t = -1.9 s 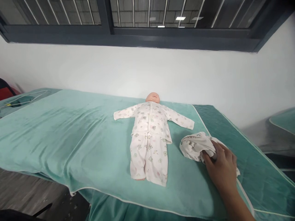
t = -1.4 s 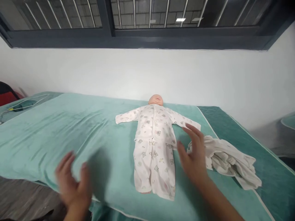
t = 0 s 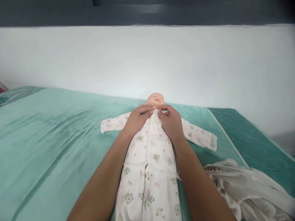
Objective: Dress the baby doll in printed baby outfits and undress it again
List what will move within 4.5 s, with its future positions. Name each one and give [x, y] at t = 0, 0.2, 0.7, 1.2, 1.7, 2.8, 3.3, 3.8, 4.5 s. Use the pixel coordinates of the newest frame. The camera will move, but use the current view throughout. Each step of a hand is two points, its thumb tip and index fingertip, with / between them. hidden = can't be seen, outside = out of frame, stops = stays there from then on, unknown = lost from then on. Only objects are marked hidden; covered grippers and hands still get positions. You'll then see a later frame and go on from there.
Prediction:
printed long-sleeved baby shirt: [152, 139] [152, 138] [152, 139] [152, 141] [152, 141] [151, 141] [152, 142] [169, 139] [181, 142]
left hand: [154, 112]/[158, 110] [154, 112]/[158, 110] [152, 118]/[153, 121] [150, 124]/[152, 124] [150, 122]/[152, 121] [147, 139]/[148, 138] [148, 134]/[145, 135] [130, 106]/[132, 109] [121, 114]/[122, 111]
right hand: [160, 113]/[157, 110] [160, 112]/[159, 110] [156, 112]/[152, 111] [155, 114]/[152, 117] [155, 115]/[151, 114] [150, 125]/[148, 130] [149, 123]/[146, 125] [166, 110]/[169, 110] [184, 119]/[185, 111]

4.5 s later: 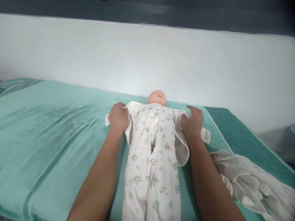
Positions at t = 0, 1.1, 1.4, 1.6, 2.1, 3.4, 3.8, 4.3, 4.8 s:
baby doll with white cloth body: [153, 132] [154, 134] [153, 136] [154, 136] [163, 137] [155, 135] [153, 134] [150, 138] [145, 130]
printed long-sleeved baby shirt: [180, 135] [127, 132] [127, 132] [127, 133] [133, 130] [183, 141] [188, 139] [192, 139] [185, 137]
left hand: [126, 108]/[126, 106] [129, 110]/[132, 109] [129, 110]/[127, 111] [128, 110]/[127, 111] [122, 112]/[121, 114] [126, 117]/[125, 113] [158, 113]/[162, 111] [173, 123]/[176, 120] [165, 111]/[169, 108]
right hand: [184, 115]/[185, 107] [151, 105]/[148, 102] [136, 116]/[133, 111] [135, 118]/[132, 111] [145, 109]/[140, 108] [183, 120]/[176, 114] [185, 119]/[178, 115] [185, 118]/[179, 113] [190, 121]/[185, 115]

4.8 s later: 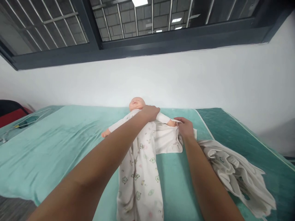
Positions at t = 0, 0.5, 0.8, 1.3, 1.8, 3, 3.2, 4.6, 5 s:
baby doll with white cloth body: [140, 136] [142, 142] [142, 141] [142, 136] [143, 136] [143, 135] [144, 135] [145, 129] [145, 129]
printed long-sleeved baby shirt: [165, 138] [164, 139] [163, 147] stops
printed baby pants: [140, 172] [140, 172] [140, 172] [140, 167] [140, 171] [141, 178] [141, 179] [142, 174] [141, 173]
left hand: [153, 118]/[157, 115] [158, 123]/[161, 119] [157, 117]/[158, 114] [130, 125]/[132, 122] [134, 128]/[132, 126] [128, 136]/[127, 140] [124, 138]/[123, 146] [128, 135]/[127, 128] [129, 135]/[133, 129]
right hand: [177, 124]/[174, 119] [189, 122]/[190, 116] [189, 122]/[188, 117] [153, 123]/[151, 120] [144, 129]/[149, 124] [152, 145]/[155, 143] [151, 147]/[156, 144] [155, 137]/[159, 128] [153, 136]/[151, 132]

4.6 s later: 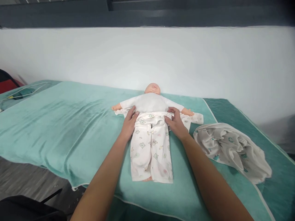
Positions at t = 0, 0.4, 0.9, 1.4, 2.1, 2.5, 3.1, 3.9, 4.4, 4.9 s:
printed baby pants: [151, 147] [151, 147] [150, 147] [149, 146] [150, 146] [150, 148] [149, 149] [149, 152] [150, 154] [152, 156]
left hand: [139, 112]/[136, 107] [140, 111]/[143, 107] [140, 109]/[140, 104] [139, 104]/[139, 98] [140, 110]/[142, 105] [145, 121]/[141, 118] [137, 119]/[136, 120] [136, 129]/[134, 134] [144, 176]/[136, 138] [152, 179]/[147, 150]
right hand: [165, 117]/[168, 109] [162, 116]/[160, 113] [160, 114]/[160, 104] [157, 115]/[162, 97] [160, 115]/[166, 105] [160, 116]/[164, 116] [159, 129]/[166, 133] [159, 136]/[163, 139] [156, 140]/[159, 138] [156, 167]/[156, 158]

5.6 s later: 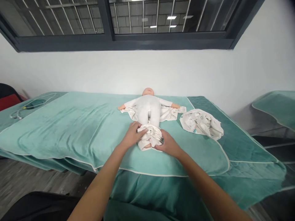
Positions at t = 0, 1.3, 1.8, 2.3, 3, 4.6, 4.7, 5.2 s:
printed baby pants: [150, 136] [151, 153] [153, 171] [149, 166] hidden [124, 127] [123, 131] [115, 119]
left hand: [146, 130]/[143, 129] [143, 148]/[140, 147] [140, 157]/[147, 148] [140, 128]/[144, 126] [161, 115]/[151, 118] [125, 119]/[119, 116] [127, 121]/[122, 116] [143, 111]/[143, 111]
right hand: [154, 145]/[156, 135] [156, 151]/[156, 154] [158, 139]/[157, 152] [157, 105]/[159, 111] [159, 123]/[164, 126] [142, 135]/[146, 145] [145, 126]/[149, 132] [151, 94]/[158, 91]

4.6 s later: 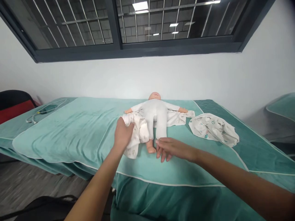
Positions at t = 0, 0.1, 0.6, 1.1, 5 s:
baby doll with white cloth body: [155, 113] [155, 113] [154, 110] [137, 100] [115, 107]
printed baby pants: [136, 132] [134, 136] [126, 123] stops
left hand: [135, 124]/[129, 120] [137, 125]/[131, 120] [152, 115]/[151, 115] [136, 101]/[140, 106] unknown
right hand: [154, 140]/[157, 151] [157, 130]/[160, 137] [158, 98]/[166, 95] unknown

